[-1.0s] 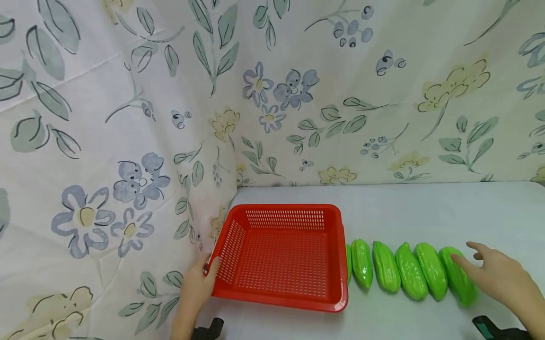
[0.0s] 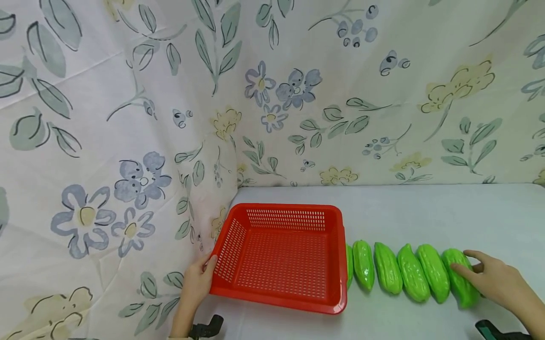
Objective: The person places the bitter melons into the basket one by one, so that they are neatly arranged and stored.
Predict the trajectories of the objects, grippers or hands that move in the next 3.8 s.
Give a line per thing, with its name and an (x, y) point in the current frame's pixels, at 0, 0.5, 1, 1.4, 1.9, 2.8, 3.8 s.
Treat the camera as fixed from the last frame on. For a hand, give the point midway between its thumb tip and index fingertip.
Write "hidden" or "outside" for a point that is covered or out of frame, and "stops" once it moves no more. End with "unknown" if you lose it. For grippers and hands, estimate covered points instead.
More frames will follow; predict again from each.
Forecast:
green bitter melon: (460, 278) (425, 256) (387, 233) (314, 226) (257, 238) (244, 255) (244, 251)

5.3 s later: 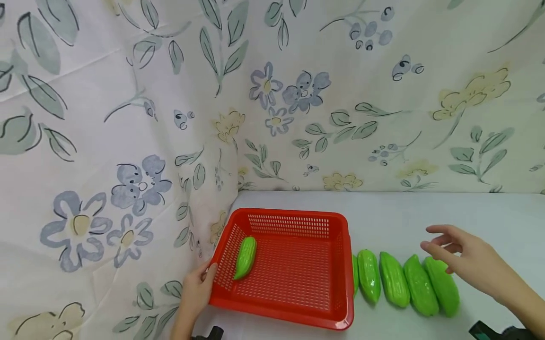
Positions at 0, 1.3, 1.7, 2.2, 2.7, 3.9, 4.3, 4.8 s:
green bitter melon: (443, 285) (442, 286) (442, 286) (444, 286) (454, 271) (268, 246) (264, 253) (259, 260)
right hand: (426, 239) (449, 274) (448, 274) (450, 274) (462, 259) (271, 233) (261, 252) (258, 259)

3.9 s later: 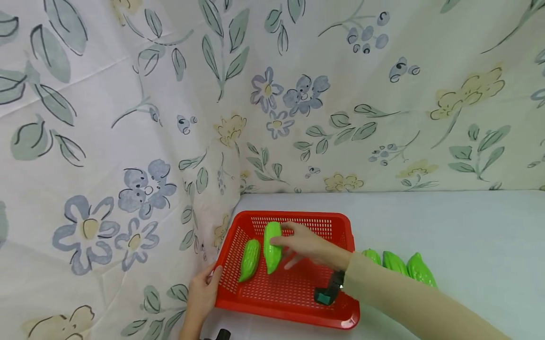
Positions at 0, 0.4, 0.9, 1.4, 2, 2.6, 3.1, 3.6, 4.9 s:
green bitter melon: (272, 246) (268, 254) (263, 262) stops
right hand: (274, 234) (266, 253) (263, 260) (263, 260) (271, 240) (286, 225) (331, 222) (380, 222) (422, 251)

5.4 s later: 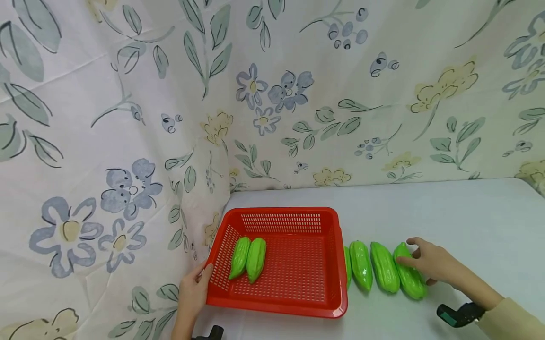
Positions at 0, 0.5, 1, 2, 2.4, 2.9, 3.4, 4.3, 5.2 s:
green bitter melon: (410, 272) (411, 273) (411, 272) (422, 244) (428, 228) (404, 231) (363, 225) (288, 227) (261, 238)
right hand: (404, 252) (404, 254) (406, 259) (422, 230) (428, 214) (403, 215) (362, 210) (286, 217) (258, 234)

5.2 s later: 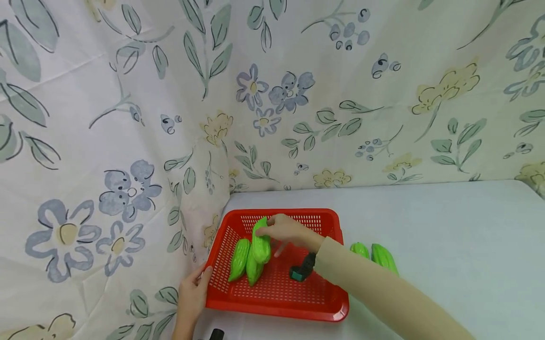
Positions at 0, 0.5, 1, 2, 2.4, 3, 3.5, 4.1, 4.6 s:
green bitter melon: (261, 241) (268, 253) (272, 258) stops
right hand: (258, 235) (266, 252) (270, 255) (274, 246) (276, 231) (313, 217) (369, 226) (388, 239) (385, 253)

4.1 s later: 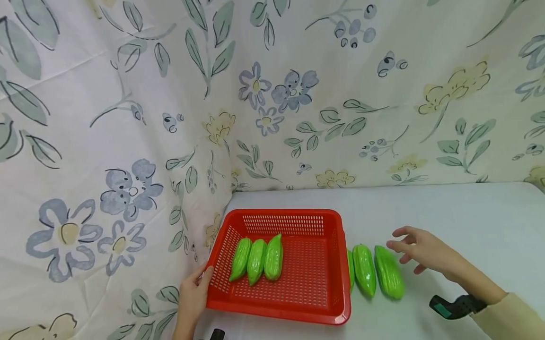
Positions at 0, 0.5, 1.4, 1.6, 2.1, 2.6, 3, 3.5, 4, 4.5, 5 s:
green bitter melon: (389, 273) (389, 273) (390, 271) (390, 271) (392, 266) (396, 242) (381, 239) (332, 233) (293, 237) (290, 246) (291, 253)
right hand: (392, 242) (389, 256) (387, 262) (387, 262) (388, 255) (392, 232) (376, 227) (328, 222) (292, 226) (287, 241) (288, 249)

